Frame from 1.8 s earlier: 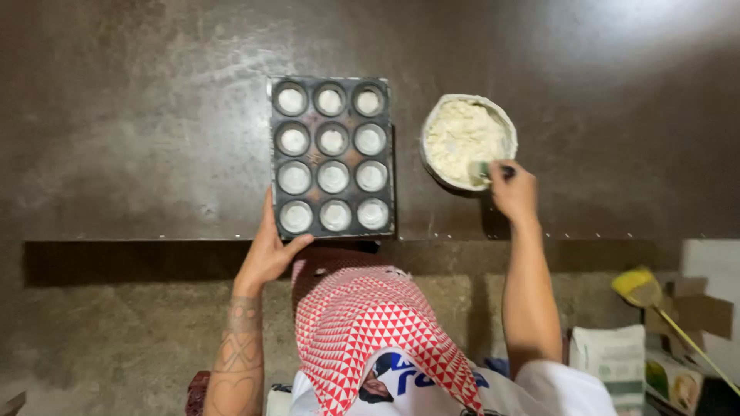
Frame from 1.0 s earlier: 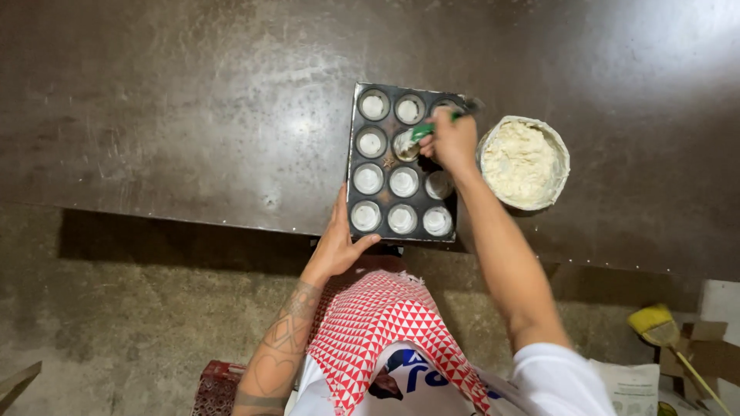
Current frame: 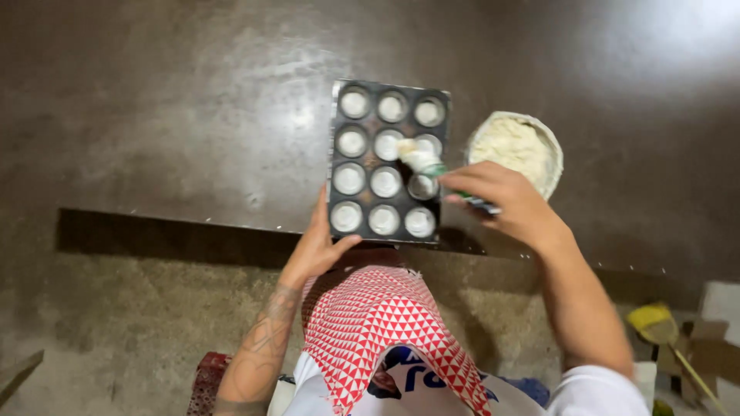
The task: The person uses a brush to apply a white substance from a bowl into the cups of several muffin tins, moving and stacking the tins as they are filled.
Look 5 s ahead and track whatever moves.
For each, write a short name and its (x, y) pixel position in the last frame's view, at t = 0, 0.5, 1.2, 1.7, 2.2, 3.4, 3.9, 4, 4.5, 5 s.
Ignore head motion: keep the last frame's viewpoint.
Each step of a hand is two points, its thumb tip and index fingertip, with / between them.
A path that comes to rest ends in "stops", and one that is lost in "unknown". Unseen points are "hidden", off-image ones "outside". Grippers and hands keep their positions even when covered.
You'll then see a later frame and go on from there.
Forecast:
green-handled brush: (446, 178) (380, 123) (536, 194) (452, 134) (536, 157) (428, 86) (557, 196) (533, 198) (413, 144) (404, 95)
right hand: (455, 204)/(446, 182) (387, 100)/(380, 120) (543, 187)/(545, 190) (468, 150)/(450, 137) (560, 175)/(547, 158) (425, 72)/(418, 81) (565, 191)/(562, 194) (541, 189)/(541, 193) (436, 171)/(409, 148) (423, 81)/(406, 87)

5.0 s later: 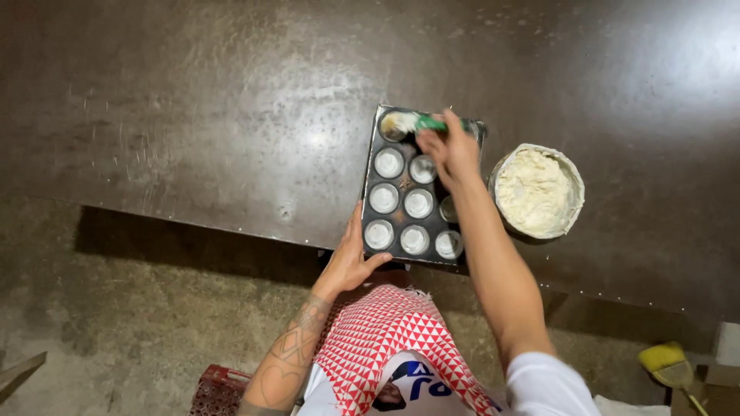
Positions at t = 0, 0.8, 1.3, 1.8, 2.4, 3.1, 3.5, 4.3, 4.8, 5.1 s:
green-handled brush: (432, 125) (475, 231) (549, 254) (580, 269) (560, 237) (464, 227) (565, 219) (424, 247) (525, 252) (562, 217)
dark twelve-cup muffin tin: (422, 185) (413, 183) (259, 158) (241, 146) (221, 138) stops
left hand: (389, 257)/(357, 200) (357, 239)/(350, 220) (227, 238)/(212, 222) (212, 196)/(185, 187) (382, 247)/(358, 192) (386, 239)/(354, 188) (391, 245)/(353, 192) (387, 243)/(353, 189) (393, 246)/(385, 210) (391, 246)/(381, 222)
right hand: (451, 114)/(434, 117) (504, 238)/(480, 228) (580, 270)/(558, 250) (588, 271)/(580, 268) (559, 242)/(560, 235) (479, 212)/(464, 217) (573, 219)/(569, 220) (435, 260)/(422, 249) (552, 260)/(532, 249) (566, 215)/(564, 215)

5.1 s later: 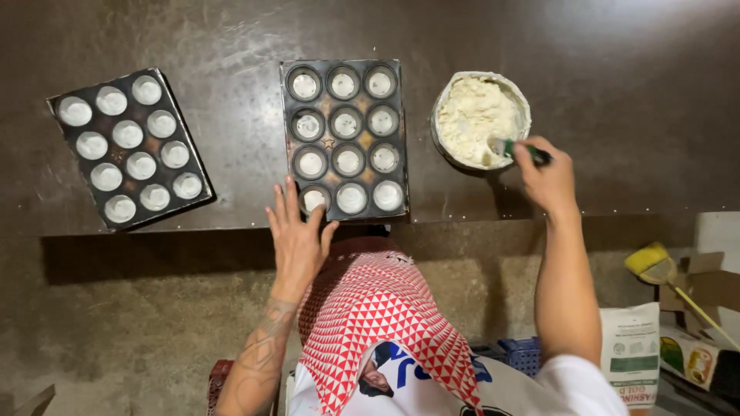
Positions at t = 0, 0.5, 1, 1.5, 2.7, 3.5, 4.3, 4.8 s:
green-handled brush: (516, 150) (463, 166) (318, 195) (504, 158) (419, 156) (499, 159) (391, 156) (503, 153)
left hand: (337, 224)/(321, 201) (256, 277)/(199, 241) (322, 219)/(281, 169) stops
right hand: (518, 148)/(518, 147) (470, 176)/(465, 165) (309, 197)/(314, 195) (512, 157)/(509, 154) (446, 145)/(424, 148) (499, 159)/(497, 153) (425, 152)/(397, 154) (502, 142)/(506, 145)

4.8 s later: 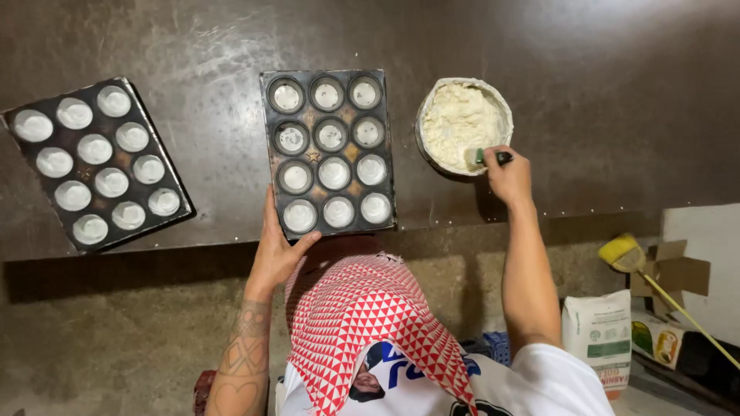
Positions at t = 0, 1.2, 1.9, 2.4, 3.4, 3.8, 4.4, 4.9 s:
green-handled brush: (487, 158) (439, 178) (438, 158) (385, 107) (425, 157) (335, 119) (491, 153) (389, 163)
right hand: (486, 148)/(489, 151) (461, 172)/(444, 166) (448, 177)/(440, 159) (384, 89)/(381, 106) (430, 173)/(422, 154) (327, 111)/(339, 118) (496, 146)/(497, 150) (401, 186)/(384, 165)

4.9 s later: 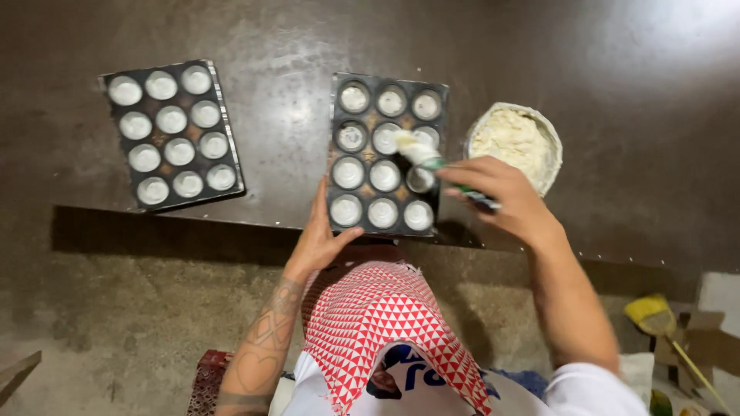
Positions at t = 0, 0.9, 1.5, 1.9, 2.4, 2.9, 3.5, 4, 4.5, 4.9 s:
green-handled brush: (446, 172) (566, 182) (487, 155) (452, 81) (560, 173) (503, 157) (434, 89) (545, 178) (458, 150) (375, 70)
right hand: (453, 196)/(442, 173) (580, 183)/(567, 177) (492, 179)/(486, 156) (453, 61)/(449, 80) (566, 169)/(559, 171) (507, 173)/(506, 159) (435, 67)/(424, 79) (550, 170)/(551, 172) (467, 177)/(458, 153) (363, 60)/(381, 70)

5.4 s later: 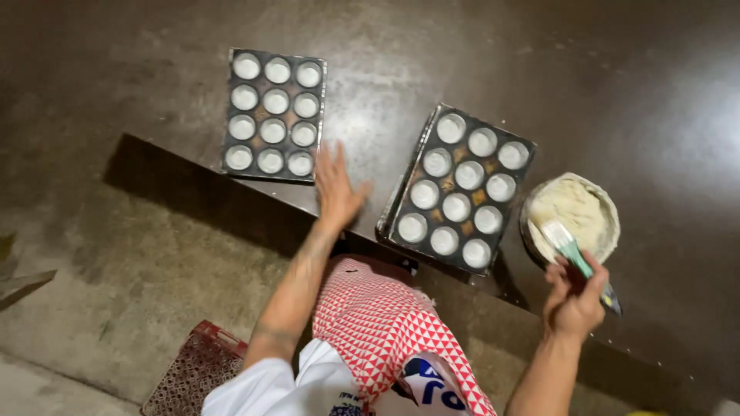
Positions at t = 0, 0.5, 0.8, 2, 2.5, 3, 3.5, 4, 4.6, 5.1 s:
green-handled brush: (575, 259) (538, 249) (503, 242) (560, 269) (588, 298) (612, 266) (537, 299) (510, 263) (598, 274) (464, 263)
dark twelve-cup muffin tin with rusty patches: (462, 191) (462, 191) (471, 192) (271, 88) (287, 100) stops
left hand: (369, 185)/(335, 143) (370, 183)/(361, 156) (406, 217)/(402, 206) (284, 133)/(273, 130) (334, 180)/(317, 160) (425, 261)/(402, 187) (430, 256)/(411, 182) (428, 255)/(407, 182) stops
right hand: (608, 275)/(584, 252) (570, 278)/(549, 252) (531, 261)/(513, 240) (584, 288)/(571, 267) (609, 315)/(595, 297) (624, 259)/(618, 263) (533, 323)/(528, 299) (537, 262)/(511, 255) (605, 270)/(602, 275) (470, 277)/(458, 264)

